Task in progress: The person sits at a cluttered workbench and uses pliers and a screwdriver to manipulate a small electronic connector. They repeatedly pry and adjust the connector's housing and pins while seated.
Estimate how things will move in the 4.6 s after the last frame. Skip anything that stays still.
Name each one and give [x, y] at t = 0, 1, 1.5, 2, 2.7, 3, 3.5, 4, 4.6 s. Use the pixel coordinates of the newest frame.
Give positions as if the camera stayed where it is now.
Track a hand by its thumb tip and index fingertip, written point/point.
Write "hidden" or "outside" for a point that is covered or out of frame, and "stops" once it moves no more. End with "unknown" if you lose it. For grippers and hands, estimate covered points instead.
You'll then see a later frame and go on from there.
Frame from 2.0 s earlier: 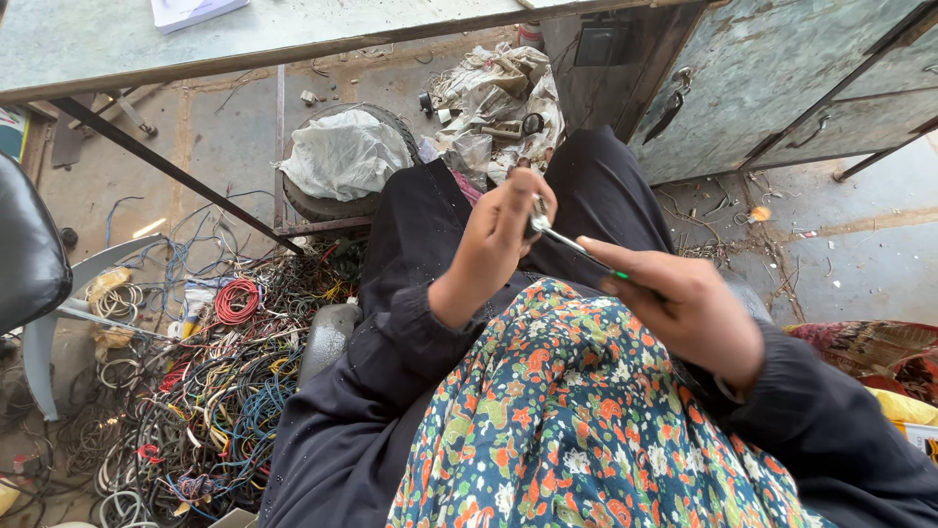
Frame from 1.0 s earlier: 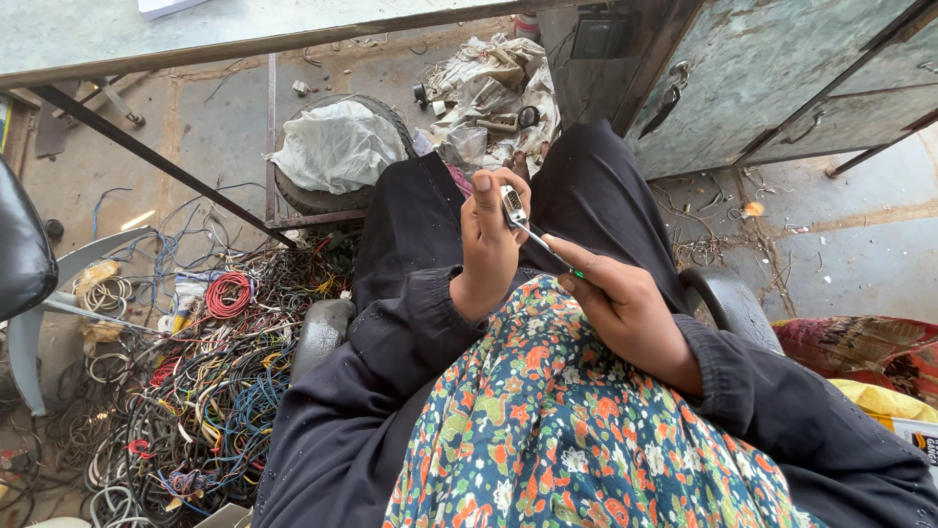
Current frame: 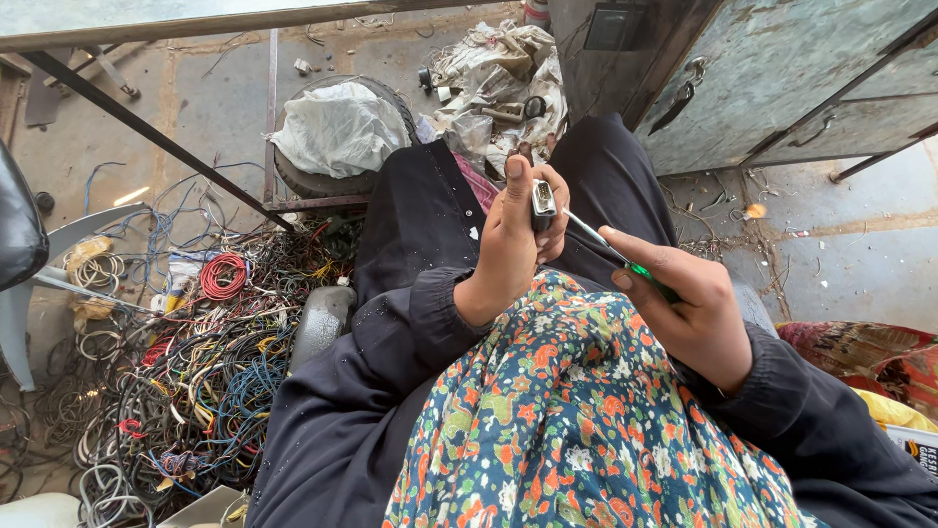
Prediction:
black VGA connector with metal face: [542, 202] [552, 227] [523, 206] [534, 217] [573, 195] [579, 202] [577, 207] [575, 225] [565, 226]
green-handled screwdriver: [624, 260] [621, 279] [569, 265] [622, 263] [668, 265] [659, 266] [660, 266] [650, 272] [642, 270]
left hand: [508, 160]/[557, 209] [544, 189]/[551, 214] [492, 167]/[531, 217] [514, 160]/[553, 213] [580, 214]/[596, 176] [587, 218]/[604, 184] [587, 223]/[596, 194] [596, 236]/[613, 206] [576, 219]/[598, 196]
right hand: [617, 279]/[610, 234] [621, 301]/[604, 253] [569, 287]/[557, 240] [620, 287]/[609, 236] [665, 288]/[658, 232] [662, 296]/[649, 240] [657, 293]/[643, 238] [663, 305]/[638, 250] [639, 293]/[616, 245]

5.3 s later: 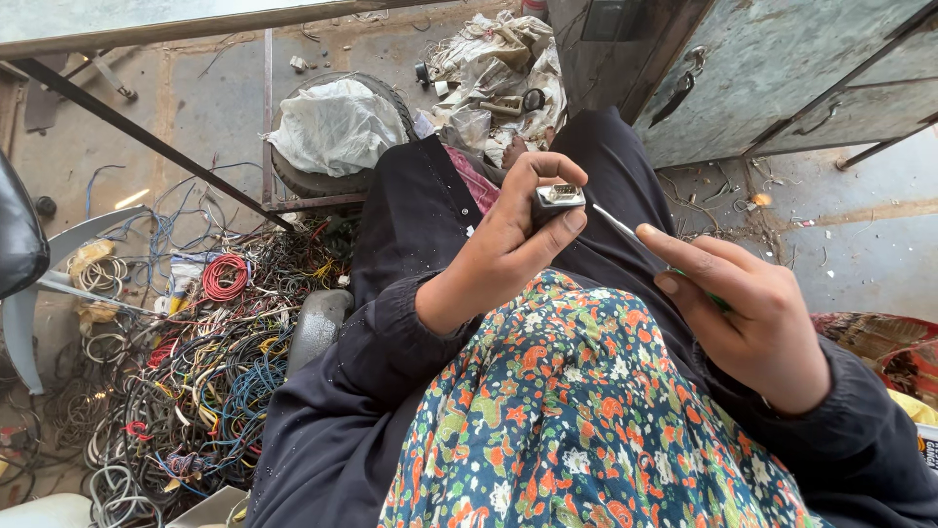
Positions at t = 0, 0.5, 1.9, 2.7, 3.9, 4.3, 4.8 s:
black VGA connector with metal face: [557, 201] [558, 216] [541, 218] [533, 222] [540, 223] [568, 225] [561, 247]
green-handled screwdriver: [660, 261] [651, 266] [637, 273] [630, 268] [619, 272] [660, 270] [625, 287]
left hand: [579, 220]/[579, 179] [580, 238]/[583, 202] [583, 228]/[596, 213] [580, 224]/[588, 214] [578, 222]/[592, 214] [578, 246]/[602, 201] [553, 214]/[605, 230]
right hand: [663, 282]/[646, 230] [664, 301]/[639, 245] [632, 293]/[608, 240] [626, 291]/[601, 241] [634, 282]/[598, 257] [670, 296]/[645, 244] [651, 320]/[617, 267]

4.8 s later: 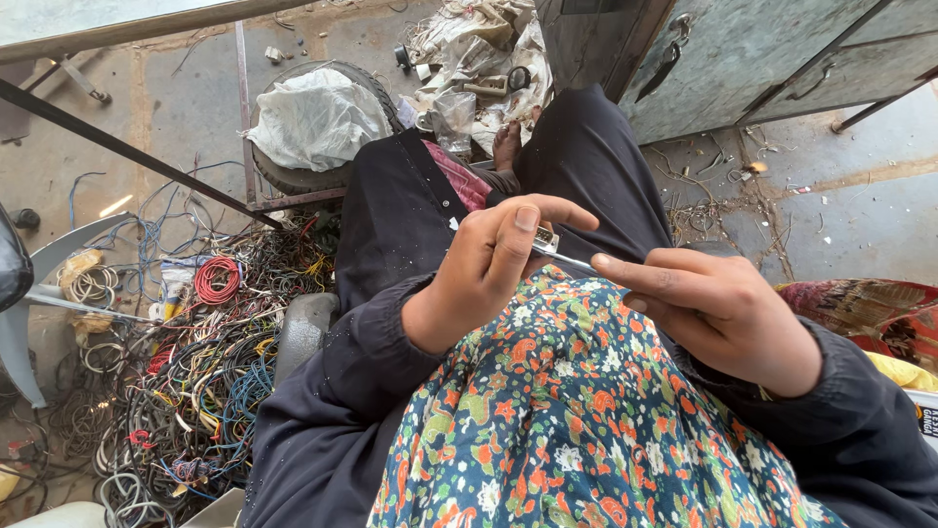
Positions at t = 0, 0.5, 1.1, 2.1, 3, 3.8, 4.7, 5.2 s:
black VGA connector with metal face: [544, 239] [536, 216] [542, 248] hidden [524, 226] [533, 228] [542, 242] [530, 224]
green-handled screwdriver: [613, 277] [608, 261] [639, 267] [638, 265] [630, 258] [638, 257] [615, 274] [602, 275]
left hand: [532, 206]/[589, 220] [520, 197]/[575, 175] [582, 264]/[609, 246] [569, 221]/[599, 234] [556, 216]/[586, 230] [518, 182]/[584, 210] [540, 211]/[593, 225] [556, 223]/[579, 217]
right hand: [640, 310]/[603, 257] [619, 295]/[596, 242] [671, 300]/[633, 258] [650, 292]/[622, 243] [639, 283]/[612, 235] [645, 283]/[619, 232] [647, 309]/[603, 259] [632, 306]/[588, 256]

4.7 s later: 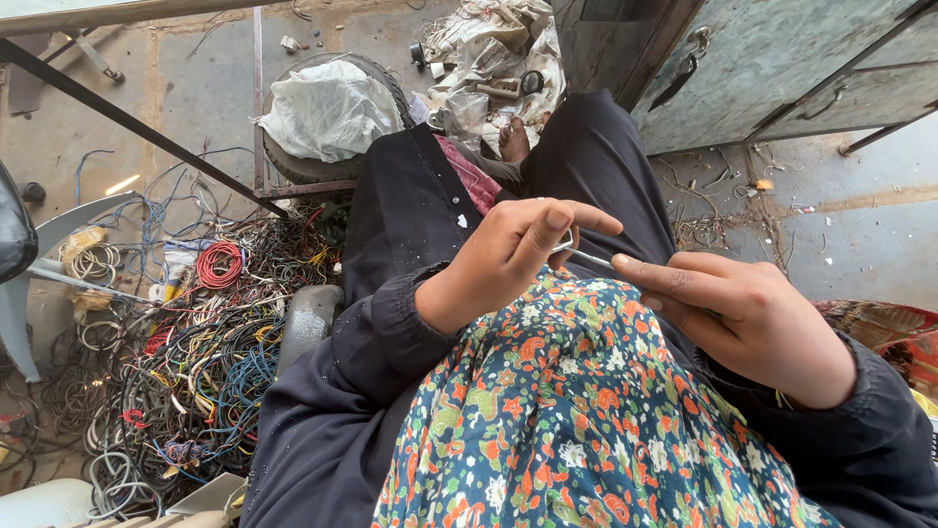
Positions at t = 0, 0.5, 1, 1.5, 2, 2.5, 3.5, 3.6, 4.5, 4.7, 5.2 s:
black VGA connector with metal face: [563, 241] [553, 222] [542, 200] [561, 194] [543, 230] [526, 214] [536, 246] [545, 229] [551, 209] [551, 209] [543, 198]
green-handled screwdriver: [630, 276] [617, 277] [615, 253] [651, 258] [604, 276] [575, 262] [603, 275] [610, 263] [626, 262] stops
left hand: [564, 210]/[612, 226] [579, 222]/[599, 218] [526, 204]/[561, 137] [561, 222]/[573, 142] [533, 196]/[567, 210] [507, 179]/[542, 205] [549, 201]/[561, 246] [550, 216]/[572, 242] [565, 236]/[577, 203] [571, 236]/[578, 194] [574, 223]/[563, 176]
right hand: [660, 312]/[620, 260] [645, 308]/[605, 257] [625, 285]/[606, 233] [653, 283]/[640, 230] [623, 311]/[600, 258] [592, 295]/[572, 249] [621, 298]/[593, 255] [625, 296]/[602, 251] [646, 274]/[610, 238] [649, 272]/[610, 238] [646, 260]/[595, 232]

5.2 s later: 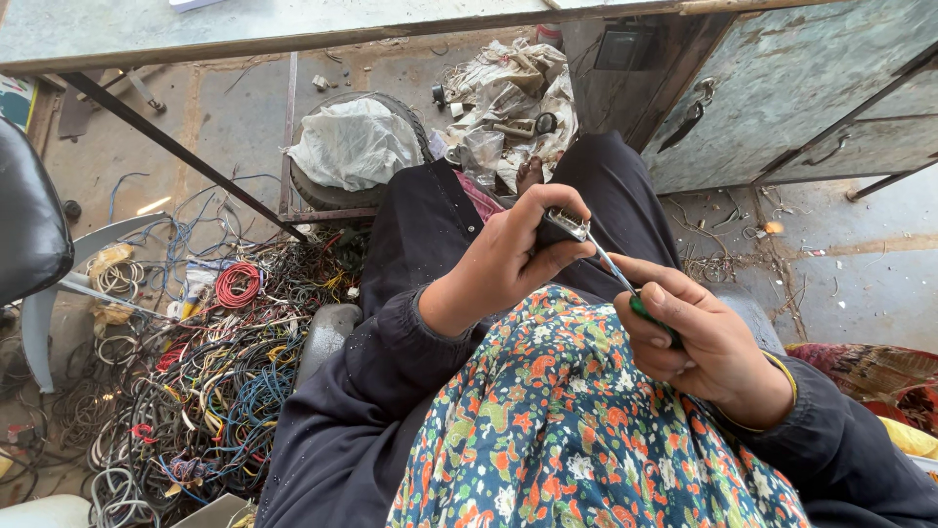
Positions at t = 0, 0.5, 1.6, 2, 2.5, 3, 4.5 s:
black VGA connector with metal face: [561, 227] [563, 234] [566, 270] [569, 246] [588, 215] [556, 218] [419, 140]
green-handled screwdriver: [632, 292] [634, 298] [632, 292] [637, 292] [648, 271] [609, 275] [629, 272]
left hand: [590, 251]/[580, 208] [586, 252]/[575, 214] [594, 299]/[586, 297] [603, 265]/[591, 242] [613, 232]/[593, 214] [571, 232]/[552, 211] [456, 142]/[465, 128]
right hand: [658, 290]/[609, 262] [661, 289]/[607, 270] [632, 312]/[630, 275] [630, 310]/[623, 261] [661, 283]/[631, 234] [624, 270]/[586, 239] [628, 297]/[615, 247]

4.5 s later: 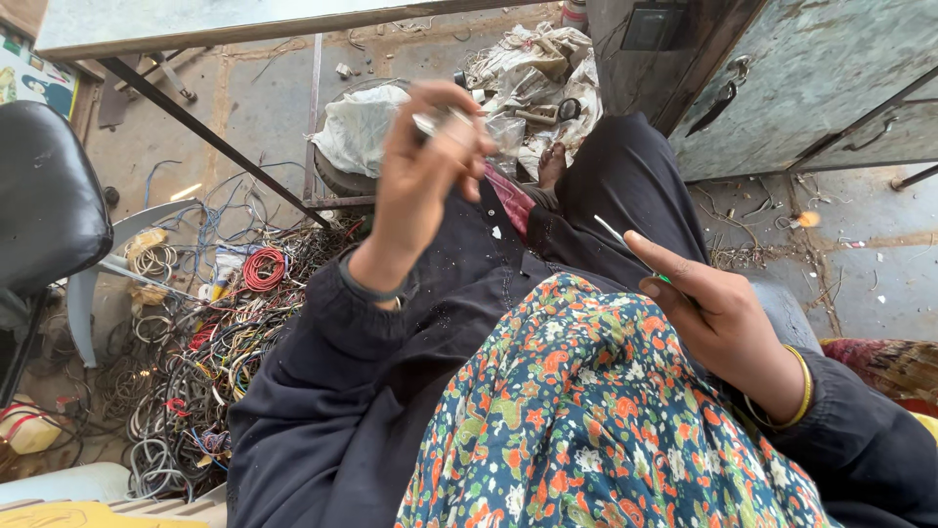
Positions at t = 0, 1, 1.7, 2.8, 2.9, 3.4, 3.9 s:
black VGA connector with metal face: [432, 126] [536, 218] [535, 209] [567, 249] [568, 253] [560, 279] [551, 287]
green-handled screwdriver: [649, 267] [637, 269] [647, 270] [647, 302] [647, 305] [636, 321] [626, 322]
left hand: [470, 129]/[480, 114] [581, 231]/[581, 225] [577, 219]/[584, 216] [565, 272]/[610, 252] [567, 278]/[611, 257] [583, 320]/[612, 273] [580, 328]/[607, 306]
right hand: [647, 293]/[635, 241] [635, 290]/[628, 238] [639, 290]/[635, 243] [672, 337]/[651, 284] [671, 340]/[649, 289] [673, 359]/[629, 303] [667, 363]/[622, 312]

